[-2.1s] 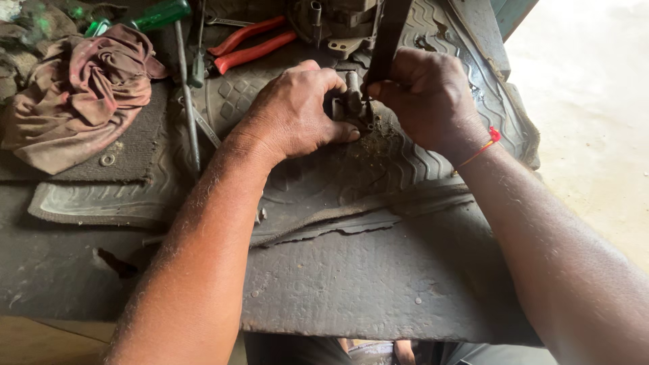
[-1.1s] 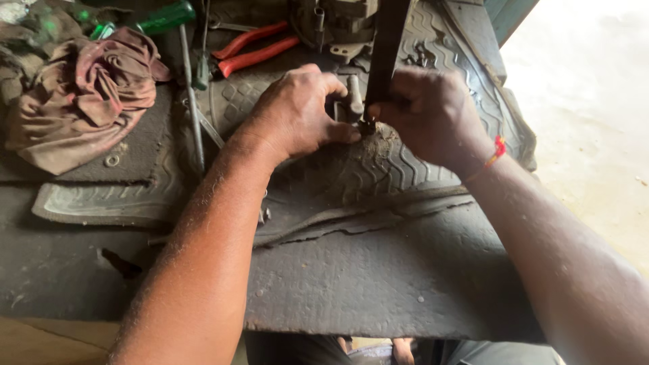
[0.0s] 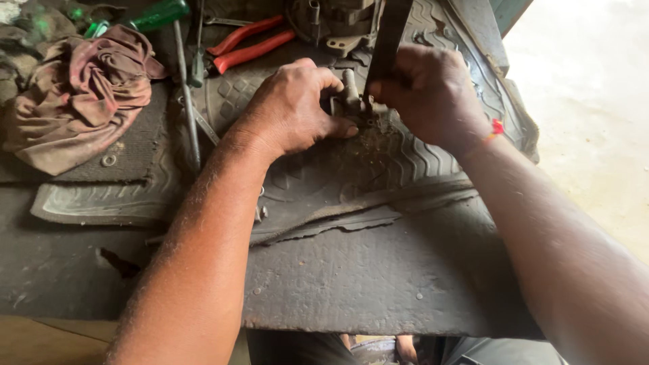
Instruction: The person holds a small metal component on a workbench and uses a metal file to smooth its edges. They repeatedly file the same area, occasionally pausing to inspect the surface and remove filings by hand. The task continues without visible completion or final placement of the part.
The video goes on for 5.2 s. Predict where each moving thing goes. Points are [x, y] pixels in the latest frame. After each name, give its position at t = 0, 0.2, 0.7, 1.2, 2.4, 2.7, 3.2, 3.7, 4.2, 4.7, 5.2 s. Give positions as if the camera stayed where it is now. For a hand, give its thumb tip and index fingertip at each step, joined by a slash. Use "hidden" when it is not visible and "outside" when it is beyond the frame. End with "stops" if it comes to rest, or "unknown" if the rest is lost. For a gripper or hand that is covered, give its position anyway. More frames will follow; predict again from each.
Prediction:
long flat metal file blade: [389, 36] [387, 38] [428, 34] [417, 38] [418, 39] [407, 46] [411, 41] [474, 31] [450, 36] [424, 38] [435, 36]
left hand: [350, 135]/[343, 92] [353, 137]/[334, 89] [347, 143]/[341, 57] [351, 141]/[340, 80] [351, 138]/[333, 83] [350, 138]/[333, 84] [350, 138]/[330, 82] [348, 124]/[335, 89] [344, 126]/[331, 96] [344, 125]/[332, 94] [340, 125]/[330, 100]
right hand: [373, 86]/[369, 68] [378, 101]/[376, 88] [400, 76]/[404, 67] [386, 84]/[392, 76] [378, 98]/[379, 89] [375, 104]/[376, 92] [374, 99]/[374, 82] [417, 70]/[421, 63] [402, 82]/[401, 80] [378, 94]/[374, 87] [389, 79]/[386, 82]

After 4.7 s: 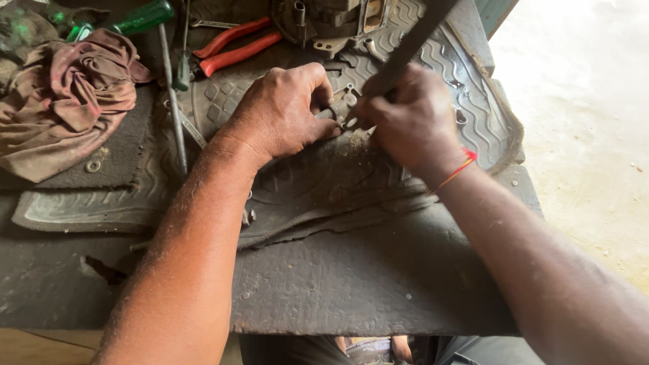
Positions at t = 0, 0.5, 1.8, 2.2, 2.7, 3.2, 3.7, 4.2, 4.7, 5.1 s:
long flat metal file blade: [414, 43] [425, 40] [416, 36] [400, 67] [398, 45] [413, 40] [441, 41] [425, 38] [412, 41] [399, 45]
right hand: [369, 97]/[365, 90] [381, 82]/[377, 85] [367, 86]/[373, 99] [368, 88]/[377, 96] [357, 76]/[361, 93] [366, 83]/[375, 102] [381, 64]/[382, 71] [359, 75]/[363, 86] [355, 79]/[359, 88] [353, 82]/[355, 96]

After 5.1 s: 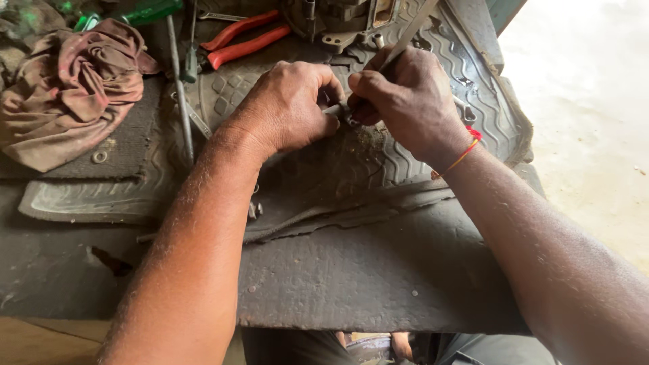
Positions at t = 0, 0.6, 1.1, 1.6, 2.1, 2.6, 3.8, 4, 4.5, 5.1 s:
small metal cover with pipe stub: [344, 108] [348, 105] [346, 110] [346, 110] [347, 112] [358, 107] [356, 108] [352, 106] [358, 106] [358, 108]
long flat metal file blade: [406, 39] [422, 40] [400, 39] [394, 46] [397, 45] [444, 32] [512, 50] [513, 55] [518, 40] [486, 37]
left hand: [328, 123]/[335, 101] [331, 121]/[336, 102] [333, 123]/[338, 101] [336, 124]/[339, 98] [335, 125]/[339, 103] [329, 122]/[340, 101] [335, 121]/[339, 96] [337, 119]/[339, 98] [336, 124]/[338, 98] [343, 120]/[343, 98]
right hand: [358, 77]/[360, 91] [368, 63]/[374, 75] [360, 75]/[362, 90] [346, 88]/[360, 100] [347, 79]/[357, 99] [402, 40]/[402, 54] [379, 96]/[384, 92] [372, 96]/[378, 90] [378, 83]/[381, 82] [370, 81]/[373, 78]

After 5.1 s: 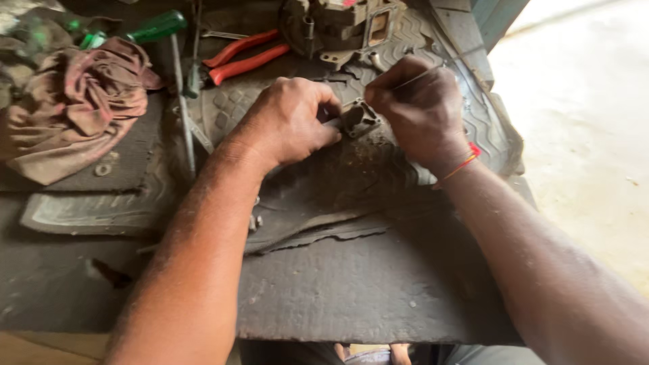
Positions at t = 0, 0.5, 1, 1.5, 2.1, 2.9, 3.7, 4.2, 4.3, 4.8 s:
long flat metal file blade: [477, 51] [411, 81] [447, 39] [443, 45] [440, 48] [457, 48] [447, 47] [434, 48] [431, 52] [431, 54]
left hand: [342, 130]/[342, 109] [335, 134]/[340, 108] [333, 141]/[336, 114] stops
right hand: [367, 92]/[370, 89] [362, 101]/[368, 98] [381, 67]/[390, 72] [369, 85]/[379, 92] [362, 108]/[368, 107] [374, 101]/[377, 91] [382, 87]/[385, 89] [376, 88]/[379, 87] [379, 90]/[374, 86] [382, 88]/[378, 89]

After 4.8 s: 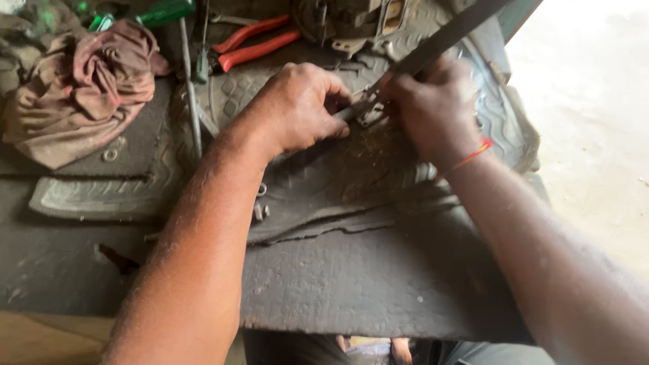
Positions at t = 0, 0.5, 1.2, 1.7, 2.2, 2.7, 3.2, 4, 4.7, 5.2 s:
small metal cover with pipe stub: [366, 108] [367, 104] [364, 114] [362, 116] [365, 117] [363, 116] [362, 115] [362, 97] [352, 88] [357, 79]
long flat metal file blade: [441, 43] [438, 39] [440, 35] [429, 41] [435, 40] [429, 42] [429, 43] [513, 32] [532, 21] [543, 82]
left hand: [340, 133]/[349, 104] [340, 133]/[349, 102] [354, 165]/[358, 54] [356, 165]/[362, 54] [353, 164]/[360, 58] [355, 164]/[361, 61] [355, 162]/[359, 66] [359, 139]/[363, 62] [350, 114]/[326, 81] [348, 97]/[346, 60]
right hand: [389, 78]/[385, 79] [395, 73]/[397, 75] [385, 80]/[387, 78] [385, 83]/[385, 84] [387, 83]/[386, 84] [380, 91]/[379, 91] [377, 97]/[379, 93] [407, 67]/[420, 68] [391, 93]/[395, 84] [388, 87]/[397, 70]

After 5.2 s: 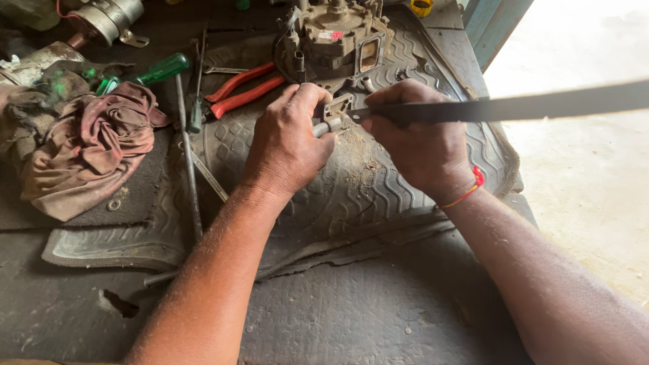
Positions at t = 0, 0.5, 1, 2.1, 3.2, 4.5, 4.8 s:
small metal cover with pipe stub: [336, 116] [339, 115] [338, 117] [343, 123] [338, 132] [341, 124] [341, 123]
long flat metal file blade: [507, 107] [492, 172] [492, 173] [488, 59] [445, 63] [487, 63] [486, 62]
left hand: [330, 132]/[324, 100] [330, 130]/[328, 103] [326, 128]/[325, 106] [329, 134]/[332, 107] [332, 132]/[328, 109] [333, 142]/[326, 119] [333, 141]/[327, 120]
right hand: [365, 120]/[371, 105] [350, 133]/[357, 124] [355, 133]/[359, 123] [364, 106]/[372, 102] [348, 119]/[356, 119] [374, 101]/[380, 93] [366, 106]/[375, 97]

